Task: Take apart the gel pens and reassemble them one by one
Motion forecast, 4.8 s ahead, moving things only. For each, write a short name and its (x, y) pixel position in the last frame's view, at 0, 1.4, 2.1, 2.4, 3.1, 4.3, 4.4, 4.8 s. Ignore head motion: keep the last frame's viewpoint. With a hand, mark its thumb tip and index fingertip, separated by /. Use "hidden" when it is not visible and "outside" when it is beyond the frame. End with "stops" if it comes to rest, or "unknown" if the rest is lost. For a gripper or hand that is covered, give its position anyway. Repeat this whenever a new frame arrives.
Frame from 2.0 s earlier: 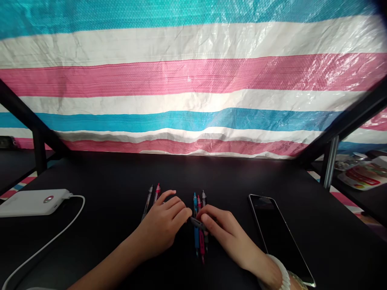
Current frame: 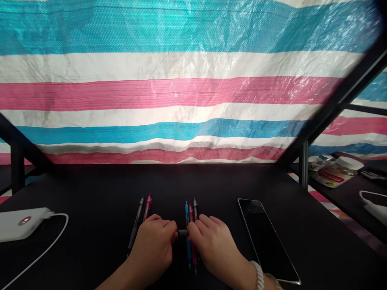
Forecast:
clear gel pen with grey grip: (180, 232) (183, 220) (182, 218) (181, 216) (180, 216) (180, 215) (178, 215) (176, 215)
left hand: (170, 229)/(172, 243) (177, 223)/(182, 219) (175, 219)/(180, 217) (173, 217)/(179, 213) (173, 215)/(176, 210) (173, 215)/(174, 206) (172, 215)/(171, 199) (169, 212)/(162, 194)
right hand: (195, 231)/(193, 239) (195, 211)/(202, 226) (197, 206)/(202, 224) (195, 213)/(198, 218) (195, 211)/(198, 219) (197, 208)/(201, 227) (197, 209)/(201, 226) (193, 219)/(198, 223)

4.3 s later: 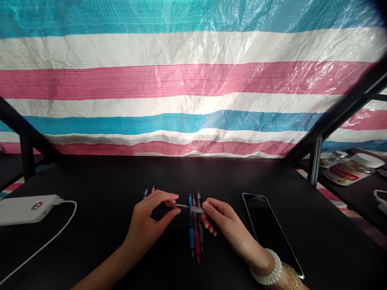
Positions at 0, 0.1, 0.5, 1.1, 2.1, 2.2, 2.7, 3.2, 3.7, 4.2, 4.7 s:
clear gel pen with grey grip: (184, 207) (182, 207) (180, 207) (178, 202) (176, 196) (179, 198) (189, 192) (187, 197) (191, 198) (189, 201) (187, 203)
left hand: (177, 207)/(179, 198) (176, 207)/(175, 191) (173, 204)/(166, 186) (164, 193)/(158, 179) (158, 189)/(151, 176) (159, 189)/(153, 177) (161, 190)/(160, 187) (164, 192)/(164, 191) (168, 195)/(165, 193) (173, 202)/(169, 198) (174, 206)/(172, 202)
right hand: (202, 201)/(205, 219) (201, 202)/(205, 218) (198, 211)/(202, 216) (196, 214)/(197, 212) (202, 211)/(201, 209) (204, 209)/(202, 207) (208, 205)/(206, 203) (210, 205)/(208, 203) (214, 199)/(213, 199) (220, 192)/(220, 194) (220, 193)/(218, 194)

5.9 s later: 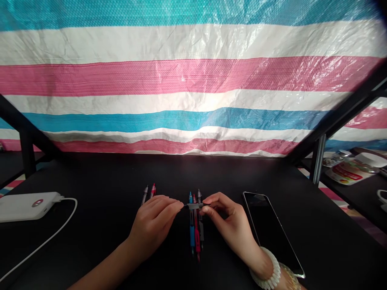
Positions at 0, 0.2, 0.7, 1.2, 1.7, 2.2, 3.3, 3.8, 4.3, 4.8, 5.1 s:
clear gel pen with grey grip: (186, 205) (189, 209) (189, 213) (187, 209) (187, 209) (185, 210) (184, 211) (185, 215) (183, 216) (183, 211) (179, 207)
left hand: (176, 209)/(183, 207) (179, 213)/(187, 210) (183, 216)/(190, 209) (180, 211)/(187, 203) (180, 211)/(187, 204) (181, 210)/(186, 206) (180, 209)/(184, 209) (180, 212)/(185, 211) (175, 209)/(183, 214) (177, 208)/(182, 201) (174, 199)/(163, 178)
right hand: (203, 204)/(203, 206) (203, 203)/(208, 221) (201, 207)/(200, 219) (205, 207)/(202, 208) (202, 207)/(204, 220) (201, 211)/(201, 216) (199, 214)/(200, 218) (199, 213)/(209, 229) (195, 215)/(207, 233) (196, 218)/(200, 239) (189, 233)/(197, 246)

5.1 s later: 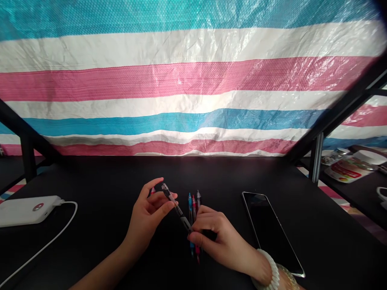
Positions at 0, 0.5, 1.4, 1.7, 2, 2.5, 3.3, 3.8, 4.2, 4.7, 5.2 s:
clear gel pen with grey grip: (177, 209) (171, 215) (171, 215) (170, 217) (171, 215) (172, 216) (165, 213) (160, 204) (158, 216) (163, 206) (152, 189)
left hand: (173, 201)/(162, 180) (169, 194)/(163, 179) (171, 196)/(166, 177) (171, 198)/(168, 183) (170, 195)/(166, 182) (171, 198)/(167, 182) (165, 192)/(161, 180) (163, 188)/(156, 173) (160, 195)/(160, 183) (180, 227)/(194, 225) (164, 207)/(174, 204)
right hand: (187, 234)/(196, 247) (192, 223)/(198, 242) (194, 219)/(200, 240) (195, 218)/(201, 238) (195, 219)/(201, 239) (195, 218)/(201, 238) (195, 217)/(202, 237) (196, 218)/(203, 238) (195, 218)/(201, 239) (202, 203)/(201, 219) (202, 204)/(200, 219)

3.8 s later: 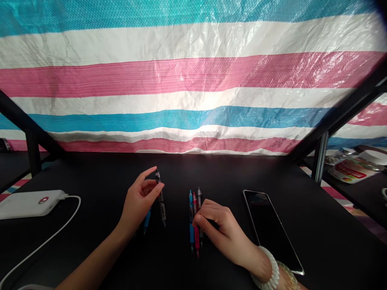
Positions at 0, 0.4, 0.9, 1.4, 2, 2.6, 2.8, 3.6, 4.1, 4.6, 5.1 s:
clear gel pen with grey grip: (161, 200) (159, 211) (164, 202) (153, 185) (152, 200) stops
blue gel pen: (192, 222) (192, 222) (192, 222) (192, 222) (189, 216) (187, 217) (189, 217) (185, 220) (187, 216) (182, 210) (185, 213)
left hand: (164, 184)/(158, 169) (161, 191)/(161, 179) (181, 222)/(195, 221) (165, 203)/(175, 201) (199, 246)/(198, 253) (194, 244)/(201, 243) (198, 243)/(203, 243) (190, 223)/(191, 218) (185, 217)/(191, 216) (180, 208)/(185, 206) (184, 211)/(187, 208)
right hand: (196, 214)/(203, 234) (195, 214)/(201, 234) (203, 200)/(201, 215) (203, 201)/(201, 215) (202, 201)/(201, 216) (203, 201)/(201, 216) (203, 200)/(201, 216) (197, 217)/(194, 223) (194, 214)/(194, 220) (198, 206)/(205, 225) (195, 215)/(187, 214)

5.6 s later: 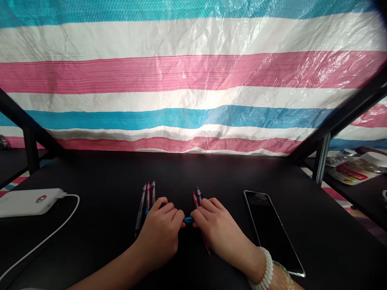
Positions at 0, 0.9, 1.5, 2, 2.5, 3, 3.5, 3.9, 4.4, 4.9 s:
blue gel pen: (186, 220) (183, 232) (189, 221) (190, 219) (188, 223) (188, 218) (194, 218) (192, 215) (196, 200) (192, 204)
left hand: (179, 217)/(180, 228) (176, 232)/(171, 247) (185, 217)/(188, 220) (184, 217)/(189, 218) (178, 222)/(184, 234) (181, 216)/(186, 224) (192, 218)/(195, 217) (190, 212)/(189, 214) (189, 198)/(187, 204) (188, 206)/(189, 203)
right hand: (195, 219)/(197, 227) (191, 227)/(197, 234) (195, 220)/(200, 229) (202, 221)/(201, 229) (201, 224)/(199, 229) (201, 220)/(199, 227) (192, 224)/(200, 243) (197, 221)/(207, 226) (195, 207)/(200, 206) (202, 195)/(212, 211)

